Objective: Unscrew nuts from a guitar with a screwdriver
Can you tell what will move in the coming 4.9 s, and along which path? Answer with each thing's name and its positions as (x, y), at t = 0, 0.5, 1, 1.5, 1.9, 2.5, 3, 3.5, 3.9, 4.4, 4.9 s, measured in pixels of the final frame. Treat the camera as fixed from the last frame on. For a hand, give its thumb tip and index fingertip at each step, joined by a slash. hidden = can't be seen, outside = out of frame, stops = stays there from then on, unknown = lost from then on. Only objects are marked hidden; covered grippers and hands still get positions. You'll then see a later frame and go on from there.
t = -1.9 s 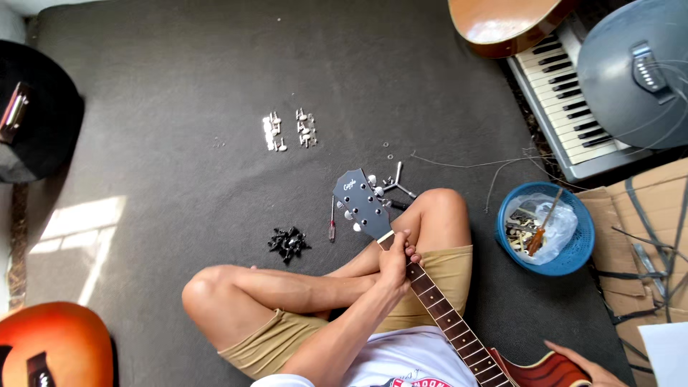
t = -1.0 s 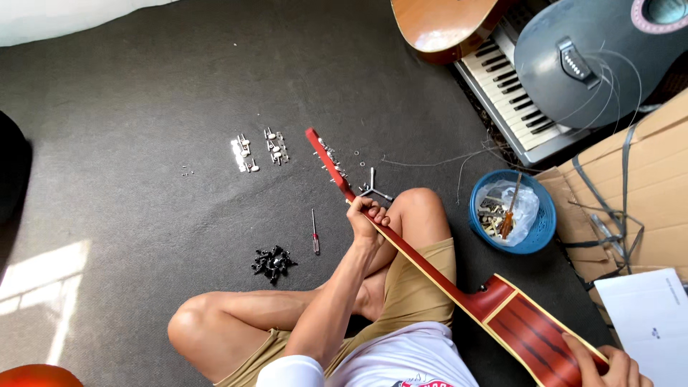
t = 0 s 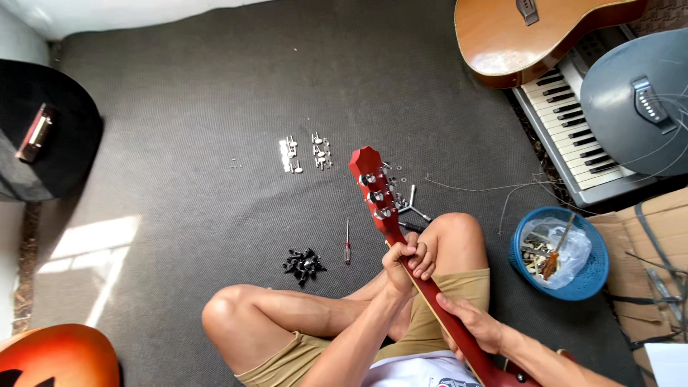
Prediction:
red acoustic guitar: (473, 353) (474, 348) (468, 342) (468, 339) (463, 331) (463, 331) (463, 331) (462, 338) (457, 336) (456, 336) (461, 339)
small red-handled screwdriver: (347, 243) (347, 243) (347, 243) (347, 243) (347, 243) (359, 256) (372, 269) (406, 248) (400, 247) (399, 247) (389, 243)
left hand: (414, 249)/(410, 253) (420, 248)/(425, 243) (367, 242)/(368, 228) (366, 231)/(372, 228) (333, 232)/(332, 233) (342, 238)/(338, 241) (373, 266)/(373, 272) (372, 243)/(358, 233) (377, 238)/(367, 231) stops
right hand: (438, 296)/(448, 340) (438, 299)/(445, 318) (429, 299)/(436, 305) (422, 305)/(428, 282) (444, 250)/(439, 251) (448, 238)/(442, 242) (378, 270)/(370, 254) (406, 245)/(401, 243) (403, 243)/(396, 244) (402, 244)/(395, 243) (389, 243)/(391, 246)

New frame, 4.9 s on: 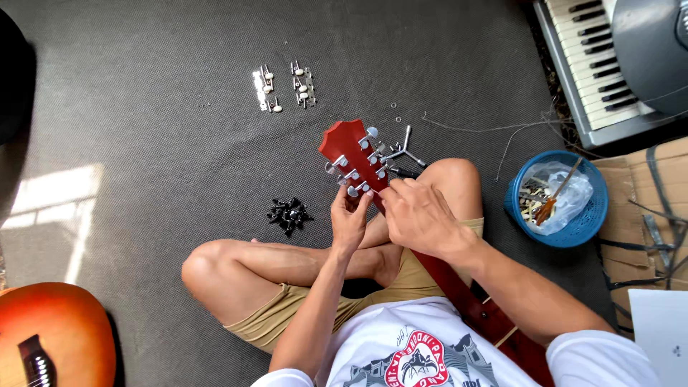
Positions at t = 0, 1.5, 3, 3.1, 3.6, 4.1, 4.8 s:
red acoustic guitar: (457, 292) (461, 300) (461, 299) (461, 299) (463, 302) (466, 302) (468, 307)
left hand: (371, 192)/(362, 179) (371, 194)/(366, 182) (370, 194)/(361, 180) (370, 195)/(361, 181) (370, 195)/(362, 183) (362, 209)/(360, 206) (372, 197)/(370, 186)
right hand: (388, 201)/(390, 204) (393, 203)/(388, 191) (385, 211)/(387, 181) (392, 206)/(385, 181) (384, 214)/(385, 179) (393, 210)/(385, 186) (386, 215)/(388, 187)

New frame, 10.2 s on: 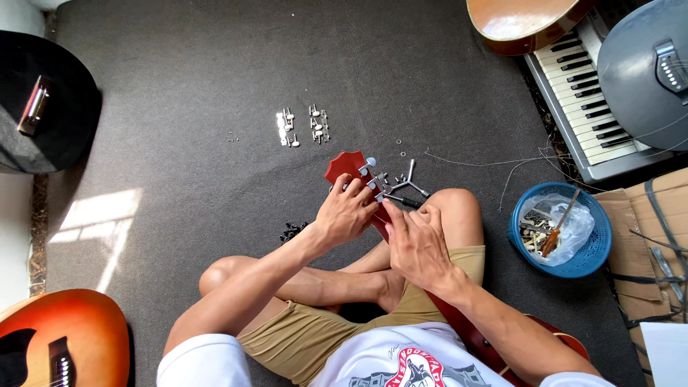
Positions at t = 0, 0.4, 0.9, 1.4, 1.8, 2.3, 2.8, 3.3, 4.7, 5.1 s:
red acoustic guitar: (460, 318) (460, 320) (460, 320) (456, 314) (452, 314) (446, 312) (446, 311) (444, 307) (461, 309) (461, 309)
small red-handled screwdriver: (385, 223) (386, 223) (385, 223) (439, 223) (404, 223) (387, 221) (383, 222) (394, 220) (425, 159) (431, 184)
chrome tuning peg: hidden hidden hidden hidden hidden hidden (360, 212) (363, 212) (392, 169) (392, 169)
left hand: (372, 218)/(370, 207) (371, 217)/(370, 207) (371, 216)/(369, 207) (370, 215)/(366, 208) (367, 214)/(366, 209) (362, 215)/(364, 209) (356, 215)/(360, 222) (356, 212)/(364, 222) (333, 229)/(338, 229) (342, 205)/(328, 192)
right hand: (389, 225)/(384, 198) (383, 228)/(382, 198) (388, 227)/(382, 198) (443, 230)/(430, 219) (389, 221)/(385, 214) (371, 216)/(367, 211) (372, 214)/(370, 212) (374, 216)/(368, 211) (424, 169)/(419, 164) (424, 185)/(419, 180)

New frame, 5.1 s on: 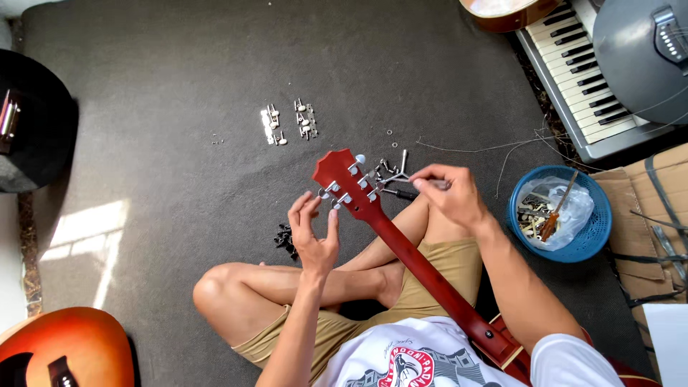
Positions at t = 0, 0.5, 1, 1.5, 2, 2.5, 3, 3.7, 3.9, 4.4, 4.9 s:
red acoustic guitar: (459, 307) (457, 309) (456, 310) (457, 311) (448, 312) (443, 318) (442, 322) (452, 316) (455, 317) (454, 320) (448, 328)
small red-handled screwdriver: (424, 182) (375, 208) (376, 211) (374, 211) (361, 211) (364, 206) (361, 208) (363, 209) (361, 211) (369, 207) (361, 213)
left hand: (332, 210)/(317, 197) (350, 204)/(341, 194) (352, 205)/(341, 194) (351, 205)/(340, 195) (352, 203)/(342, 193) (353, 204)/(347, 190) (352, 206)/(346, 193) (349, 202)/(345, 192) (348, 202)/(346, 196) (348, 199)/(347, 189) (330, 211)/(318, 207)
right hand: (417, 184)/(411, 178) (374, 209)/(370, 207) (375, 210)/(370, 209) (370, 212)/(367, 213) (358, 215)/(359, 215) (359, 216)/(353, 216) (373, 220)/(376, 210) (361, 205)/(357, 196) (355, 214)/(348, 204) (370, 212)/(369, 210) (362, 215)/(365, 213)

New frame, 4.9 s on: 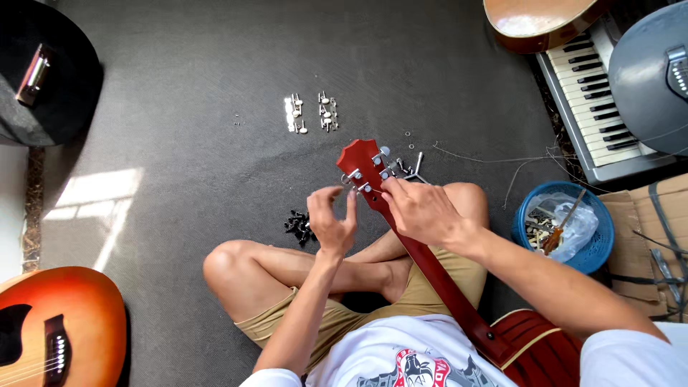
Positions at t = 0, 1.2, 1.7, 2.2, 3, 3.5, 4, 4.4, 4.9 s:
left hand: (352, 193)/(342, 187) (371, 193)/(372, 187) stops
right hand: (388, 195)/(390, 195) (387, 193)/(387, 186) (386, 200)/(385, 198) (383, 201)/(381, 185) (383, 199)/(382, 191) (388, 200)/(386, 181) (385, 203)/(380, 190) (388, 196)/(383, 175) (388, 199)/(383, 168)

